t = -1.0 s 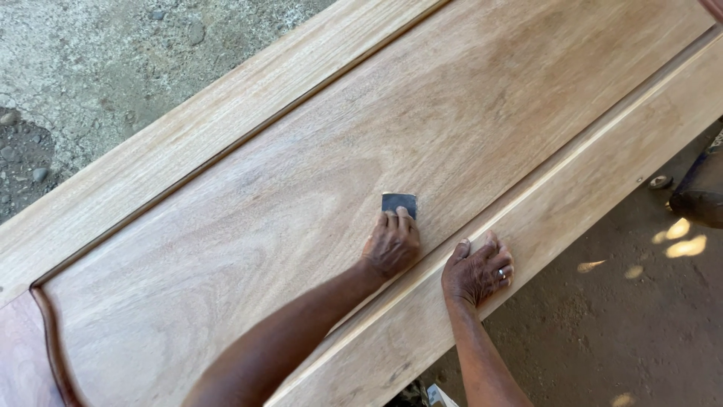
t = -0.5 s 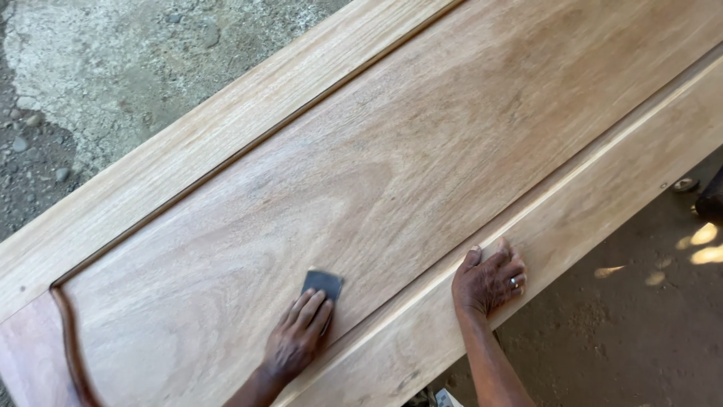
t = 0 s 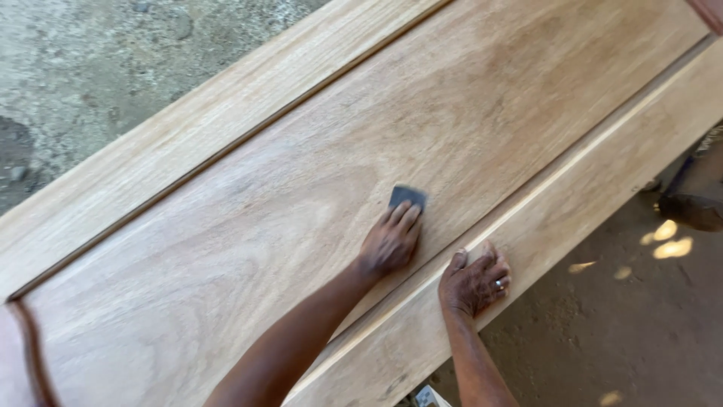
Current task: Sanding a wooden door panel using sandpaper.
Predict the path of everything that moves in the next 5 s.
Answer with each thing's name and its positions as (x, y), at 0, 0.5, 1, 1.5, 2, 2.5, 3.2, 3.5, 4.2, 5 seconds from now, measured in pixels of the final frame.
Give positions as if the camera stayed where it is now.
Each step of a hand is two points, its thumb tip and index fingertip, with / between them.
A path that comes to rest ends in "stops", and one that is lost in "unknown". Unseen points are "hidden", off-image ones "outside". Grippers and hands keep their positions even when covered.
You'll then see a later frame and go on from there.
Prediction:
dark gray sandpaper block: (407, 202) (313, 291) (372, 261) (362, 262) (298, 345) (388, 239) (314, 259) (338, 234) (365, 219) (334, 222)
left hand: (417, 238)/(418, 218) (324, 327)/(328, 304) (384, 299)/(386, 278) (370, 300)/(377, 277) (305, 385)/(315, 360) (404, 271)/(407, 249) (322, 292)/(330, 270) (353, 262)/(354, 242) (380, 252)/(382, 232) (356, 244)/(355, 228)

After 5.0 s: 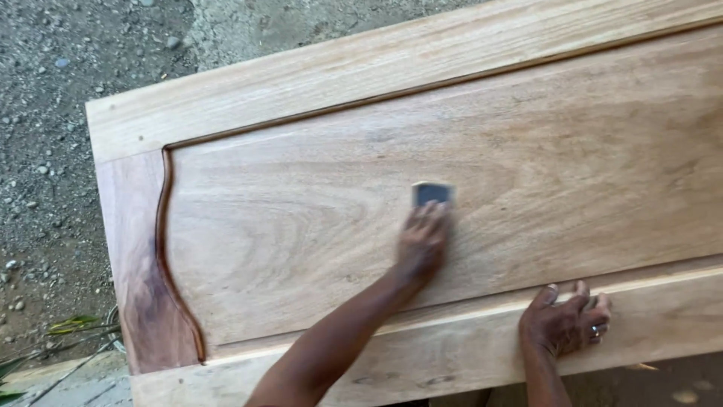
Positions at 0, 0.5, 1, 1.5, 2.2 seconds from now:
dark gray sandpaper block: (432, 198) (258, 231) (469, 178) (323, 249) (367, 233)
left hand: (445, 228)/(450, 211) (282, 251)/(274, 236) (480, 205)/(481, 189) (325, 280)/(335, 263) (360, 269)/(372, 252)

